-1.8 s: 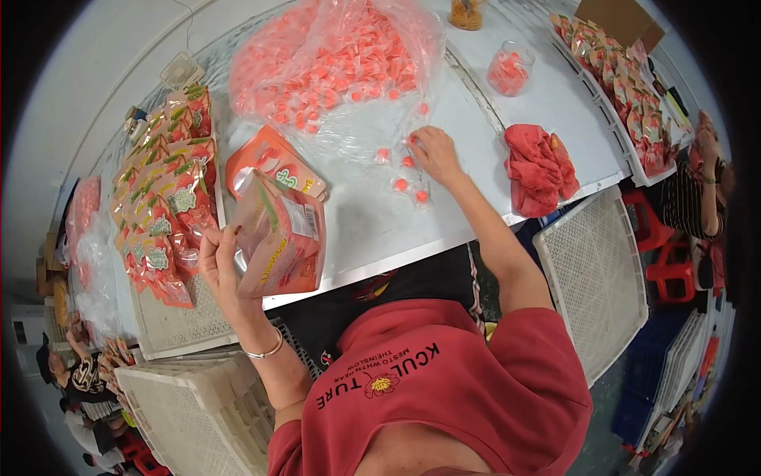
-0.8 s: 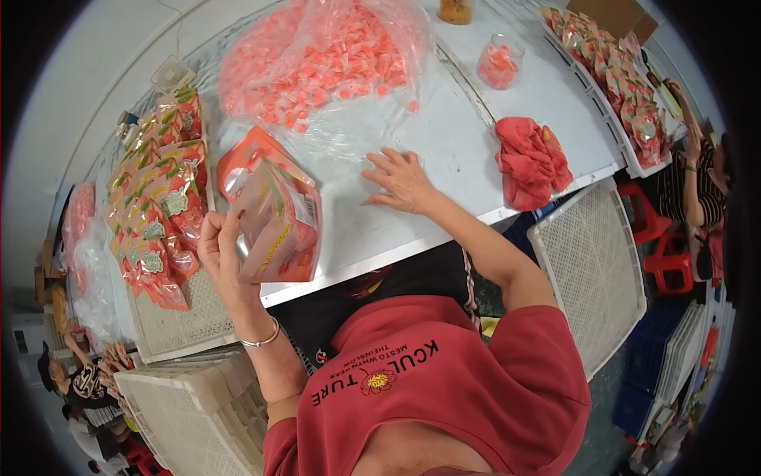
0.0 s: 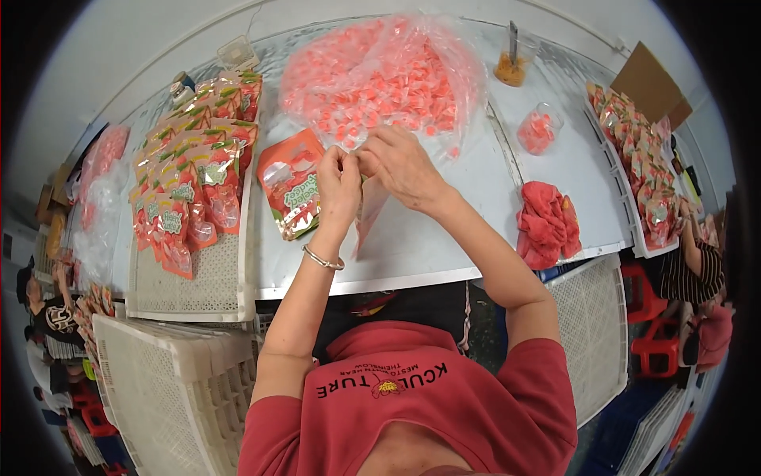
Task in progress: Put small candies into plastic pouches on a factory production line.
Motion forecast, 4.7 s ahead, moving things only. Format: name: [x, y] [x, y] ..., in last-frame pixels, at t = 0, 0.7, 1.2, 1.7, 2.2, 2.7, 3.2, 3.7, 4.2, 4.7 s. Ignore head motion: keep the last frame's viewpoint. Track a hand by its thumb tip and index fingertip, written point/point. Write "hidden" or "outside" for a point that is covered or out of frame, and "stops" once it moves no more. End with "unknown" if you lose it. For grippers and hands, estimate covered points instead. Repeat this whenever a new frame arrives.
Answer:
red Peeled Fudge pouch: [370, 205] [359, 189] [381, 219] [351, 212] [351, 229] [353, 229] [316, 237] [181, 211] [202, 201] [207, 215]
left hand: [355, 152]/[354, 166] [347, 161]/[351, 173] [373, 153]/[391, 174] [363, 190]/[375, 183] [347, 200]/[349, 191] [345, 197]/[345, 194] [300, 200]/[309, 198] [183, 222]/[146, 239] [227, 210]/[184, 207] [300, 220]/[282, 196]
right hand: [367, 154]/[370, 149] [368, 201]/[374, 181] [414, 246]/[416, 202] [389, 198]/[389, 186] [378, 196]/[380, 186] [360, 196]/[365, 190] [353, 196]/[357, 188] [197, 171]/[190, 165] [376, 113]/[388, 98] [381, 158]/[384, 145]

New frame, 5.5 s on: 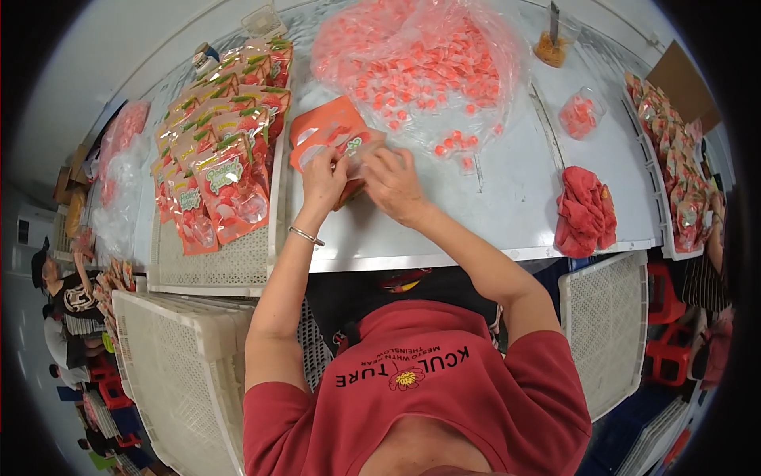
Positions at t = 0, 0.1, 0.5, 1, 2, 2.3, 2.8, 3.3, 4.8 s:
red Peeled Fudge pouch: [352, 157] [356, 152] [353, 166] [338, 165] [325, 180] [309, 184] [372, 156] [389, 155] [350, 192]
handful of wrapped pink candies: [455, 145] [455, 145] [455, 145] [455, 145] [455, 145] [455, 145] [460, 173] [409, 135] hidden
left hand: [344, 160]/[337, 164] [344, 157]/[340, 160] [347, 157]/[346, 155] [330, 162]/[329, 160] [309, 172]/[304, 191] [296, 177]/[293, 194] [358, 148]/[354, 162] [379, 125]/[380, 139] [303, 180]/[303, 195]
right hand: [371, 181]/[365, 171] [362, 187]/[362, 176] [368, 201]/[364, 181] [482, 149]/[483, 136] [504, 144]/[497, 137] [505, 149]/[495, 144] [440, 167]/[444, 165] [396, 150]/[403, 122] [437, 186]/[436, 159]

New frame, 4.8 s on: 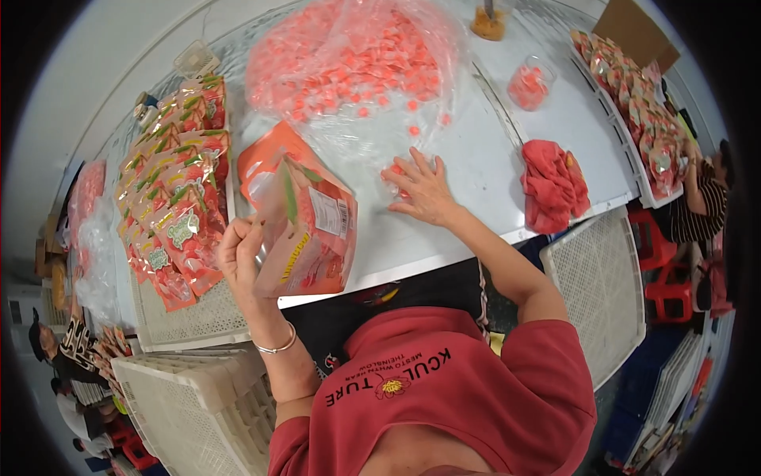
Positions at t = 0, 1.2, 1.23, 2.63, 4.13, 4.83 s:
red Peeled Fudge pouch: [303, 230] [303, 242] [303, 243] [297, 243] [372, 205] [357, 209]
handful of wrapped pink candies: [402, 181] [409, 191] [409, 191] [401, 194] [356, 143] hidden
left hand: [253, 230]/[257, 244] [251, 235]/[256, 255] [251, 236]/[256, 255] [245, 238]/[250, 256] [354, 170]/[352, 181] [328, 189]/[327, 211]
right hand: [397, 194]/[390, 167] [438, 185]/[439, 181] [438, 189]/[438, 185] [388, 219]/[385, 184] [327, 132]/[354, 144] [441, 130]/[454, 121]

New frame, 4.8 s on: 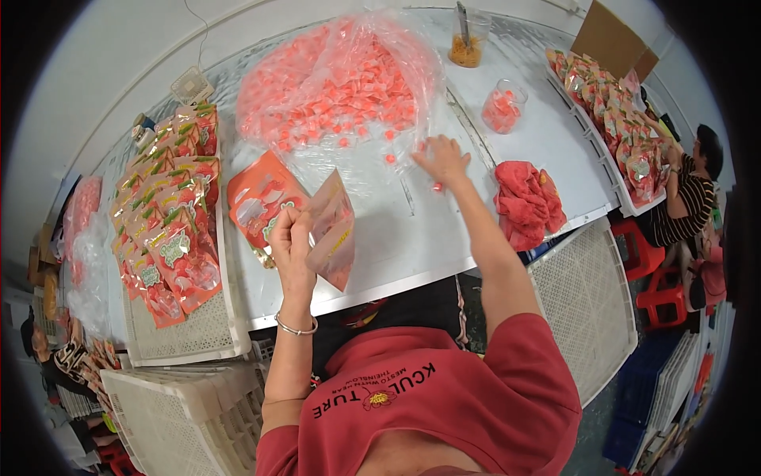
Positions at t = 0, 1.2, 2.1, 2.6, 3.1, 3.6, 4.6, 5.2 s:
red Peeled Fudge pouch: [331, 230] [298, 248] [331, 224] [352, 212] [343, 205] [336, 233] [313, 233] [313, 266]
handful of wrapped pink candies: [434, 164] [405, 210] [403, 165] [354, 175] [338, 188] hidden hidden hidden
left hand: [304, 211]/[303, 231] [254, 239]/[256, 263] [295, 203]/[298, 220] [333, 187]/[334, 201] [326, 187]/[329, 201] [301, 183]/[307, 183] [293, 222]/[311, 219] [299, 237]/[301, 226]
right hand: [417, 155]/[429, 147] [403, 165]/[401, 159] [400, 144]/[394, 149] [339, 156]/[348, 159] [336, 123]/[331, 155] [343, 236]/[346, 223] [340, 225]/[341, 213] [324, 218]/[325, 214]

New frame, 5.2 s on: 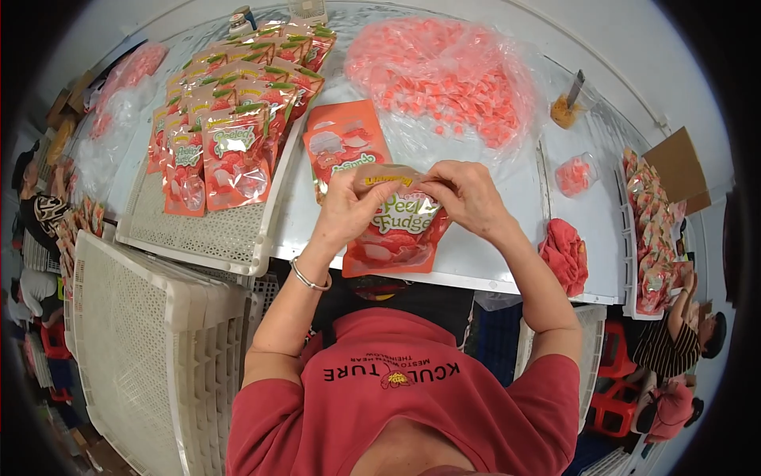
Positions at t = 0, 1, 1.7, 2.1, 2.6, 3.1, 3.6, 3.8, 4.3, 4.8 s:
red Peeled Fudge pouch: [235, 157] [235, 157] [235, 157] [235, 157] [235, 157] [235, 157] [224, 162] [225, 145] [197, 169] [205, 171]
red Peeled Fudge pouch: [395, 221] [412, 216] [415, 228] [415, 227] [326, 210] [167, 177] [159, 142] [166, 145] [157, 153] [170, 164]
left hand: [400, 189]/[402, 180] [386, 180]/[384, 160] [406, 199]/[403, 193] [399, 198]/[401, 194] [305, 175]/[289, 156] [205, 167]/[169, 187] [181, 137]/[161, 151] [187, 152]/[167, 157] [181, 158]/[161, 159] [266, 141]/[254, 133]
right hand: [428, 184]/[429, 181] [441, 185]/[440, 180] [426, 200]/[426, 193] [424, 198]/[427, 194] [373, 163]/[371, 155] [175, 157]/[172, 136] [246, 178]/[238, 163] [223, 162]/[219, 156] [455, 89]/[473, 84] [431, 136]/[446, 119]

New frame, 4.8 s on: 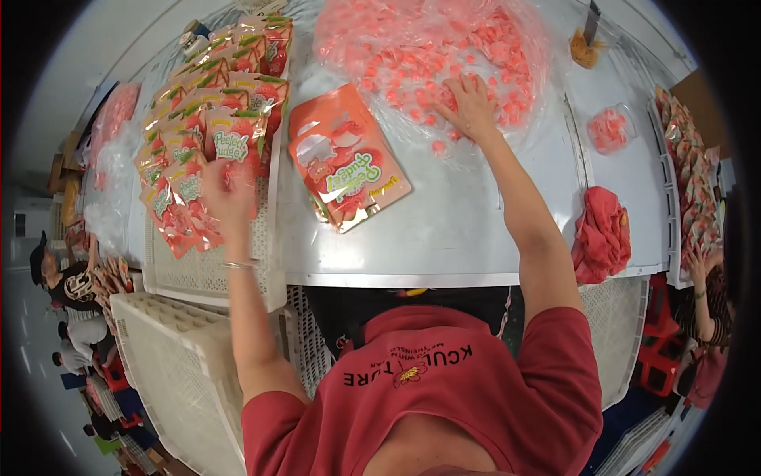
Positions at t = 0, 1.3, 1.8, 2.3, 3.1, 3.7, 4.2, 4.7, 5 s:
red Peeled Fudge pouch: [347, 157] [344, 160] [357, 188] [349, 191] [332, 205] [426, 178] [385, 138] [325, 180] [330, 190]
handful of wrapped pink candies: hidden hidden hidden [453, 175] [456, 192] [452, 115] hidden hidden hidden
handful of wrapped pink candies: hidden hidden hidden hidden hidden hidden hidden [422, 130] [454, 180]
left hand: [247, 171]/[232, 166] [348, 162]/[348, 166] [354, 177]/[341, 187] [330, 188]/[329, 202] [309, 192]/[306, 218] [417, 133]/[406, 151] [362, 107]/[360, 117] [285, 163]/[287, 191] [286, 174]/[289, 203]
right hand: [435, 107]/[449, 82] [380, 190]/[376, 185] [379, 207]/[380, 194] [448, 178]/[455, 166] [450, 190]/[456, 169] [474, 75]/[466, 66] [393, 127]/[384, 124] [393, 137]/[403, 120] [435, 181]/[438, 164]

